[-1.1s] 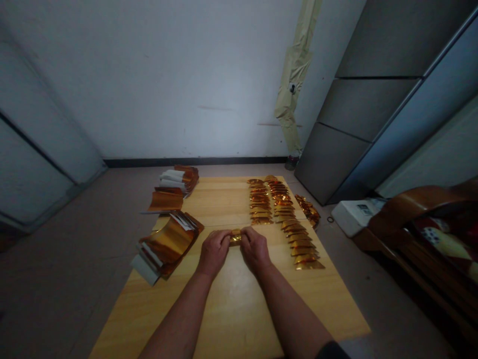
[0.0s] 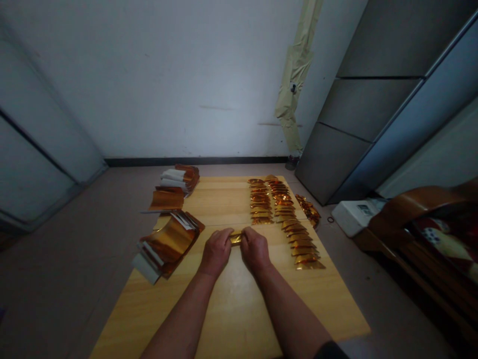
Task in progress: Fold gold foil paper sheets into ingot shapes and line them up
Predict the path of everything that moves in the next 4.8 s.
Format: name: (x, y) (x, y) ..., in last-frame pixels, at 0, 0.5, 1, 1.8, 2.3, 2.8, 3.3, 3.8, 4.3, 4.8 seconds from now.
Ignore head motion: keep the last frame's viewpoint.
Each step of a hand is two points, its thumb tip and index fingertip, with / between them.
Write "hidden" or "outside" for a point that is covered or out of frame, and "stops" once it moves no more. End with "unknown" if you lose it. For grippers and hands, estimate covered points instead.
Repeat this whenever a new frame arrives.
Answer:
folded gold foil ingot: (236, 237) (236, 237) (236, 236) (244, 235) (261, 225) stops
white-backed gold foil sheet: (173, 236) (173, 236) (173, 236) (173, 236) (173, 236) (173, 236) (173, 236) (173, 236) (163, 231) (172, 227)
left hand: (226, 238)/(234, 231) (227, 236)/(233, 228) (226, 237)/(229, 235) (233, 241)/(233, 231) (230, 241)/(232, 231) (230, 241)/(232, 231) (230, 241)/(232, 232) (230, 238)/(232, 236) (193, 226)/(189, 230) unknown
right hand: (245, 235)/(241, 240) (245, 234)/(241, 238) (246, 235)/(243, 233) (257, 234)/(256, 239) (275, 227)/(273, 230) (273, 225)/(271, 226) (266, 226)/(267, 228) (257, 233)/(255, 235) (244, 240)/(245, 244) (244, 240)/(244, 243)

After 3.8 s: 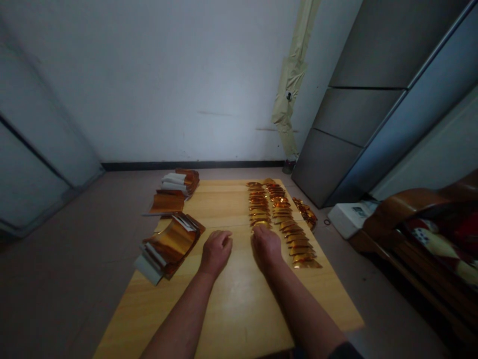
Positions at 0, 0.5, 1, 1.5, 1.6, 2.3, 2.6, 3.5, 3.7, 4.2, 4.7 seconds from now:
white-backed gold foil sheet: (174, 238) (165, 234) (173, 229) (180, 225) (182, 224) (222, 225) (232, 235) (236, 235) (229, 237) (228, 251) (230, 253)
left hand: (229, 240)/(232, 238) (194, 228)/(189, 233) unknown
right hand: (256, 235)/(254, 237) (244, 241)/(244, 245) (244, 242)/(243, 244) (243, 242)/(242, 244) (243, 242)/(242, 244) (243, 242)/(243, 244) (242, 243)/(241, 242) (251, 240)/(246, 229) (236, 250)/(235, 249) (238, 263)/(232, 255) (244, 266)/(239, 265)

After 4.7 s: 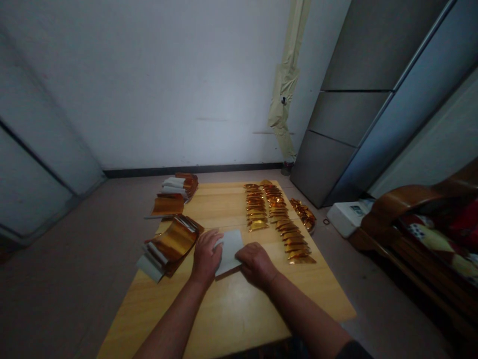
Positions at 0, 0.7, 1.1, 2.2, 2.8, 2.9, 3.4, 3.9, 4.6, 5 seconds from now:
white-backed gold foil sheet: (229, 251) (230, 242) (228, 242) (228, 241) (228, 241) (228, 241) (227, 241) (230, 240) stops
left hand: (220, 245)/(225, 237) (219, 244)/(219, 226) (218, 246)/(220, 226) (219, 241)/(222, 239) stops
right hand: (242, 264)/(237, 263) (236, 237)/(242, 224) (238, 236)/(237, 226) (238, 229)/(237, 229) (239, 229)/(237, 228) (239, 229)/(237, 228) (235, 235)/(236, 234) (231, 258)/(232, 252) (233, 258)/(234, 248) (229, 263)/(228, 253)

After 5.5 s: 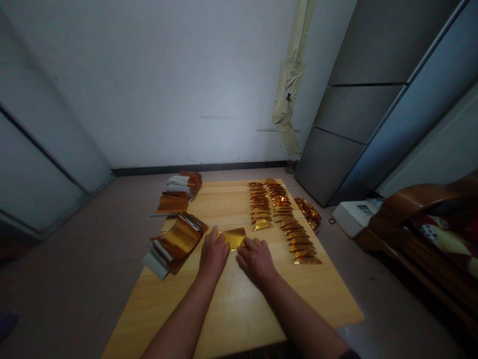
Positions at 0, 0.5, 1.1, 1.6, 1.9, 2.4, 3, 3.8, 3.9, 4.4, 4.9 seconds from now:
left hand: (226, 241)/(224, 234) (226, 241)/(225, 235) (229, 244)/(224, 234) (225, 247)/(223, 234) (215, 251)/(224, 234) (222, 254)/(225, 235) (228, 247)/(226, 236) (225, 238)/(228, 237) stops
right hand: (238, 256)/(240, 254) (250, 248)/(249, 250) (242, 246)/(237, 247) (239, 248)/(237, 246) (250, 248)/(244, 246) (246, 247)/(241, 233) (240, 254)/(234, 243) (244, 237)/(240, 235) (244, 237)/(242, 231) (247, 237)/(243, 234) (247, 237)/(244, 239)

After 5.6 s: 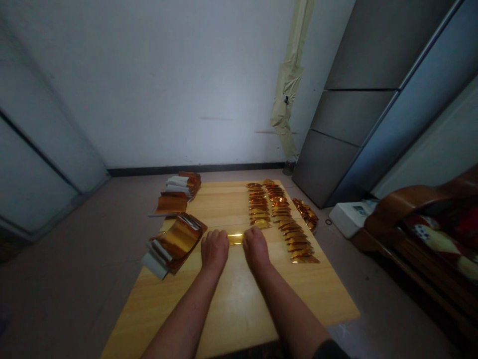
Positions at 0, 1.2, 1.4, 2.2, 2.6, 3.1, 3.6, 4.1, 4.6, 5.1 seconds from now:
left hand: (226, 237)/(226, 240) (228, 242)/(227, 241) (225, 242)/(227, 240) (220, 244)/(227, 241) (224, 243)/(227, 233) (224, 243)/(226, 243) (225, 244)/(227, 237) (225, 244)/(228, 231) (229, 248)/(232, 249) (230, 246)/(232, 250)
right hand: (246, 237)/(244, 241) (249, 242)/(243, 241) (252, 243)/(244, 240) (253, 241)/(246, 237) (252, 243)/(245, 235) (253, 244)/(245, 239) (250, 242)/(243, 235) (248, 242)/(243, 240) (250, 246)/(245, 243) (248, 247)/(247, 254)

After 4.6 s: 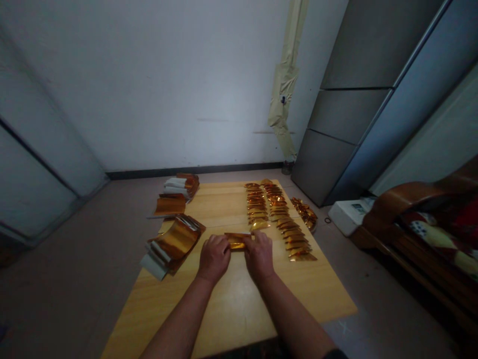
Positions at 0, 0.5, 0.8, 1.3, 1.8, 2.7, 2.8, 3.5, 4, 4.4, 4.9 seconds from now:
right hand: (248, 245)/(243, 242) (246, 247)/(245, 253) (248, 242)/(245, 245) (248, 242)/(246, 243) (249, 242)/(246, 244) (251, 250)/(246, 254) (250, 249)/(246, 254) (251, 245)/(250, 250) (252, 243)/(247, 245) stops

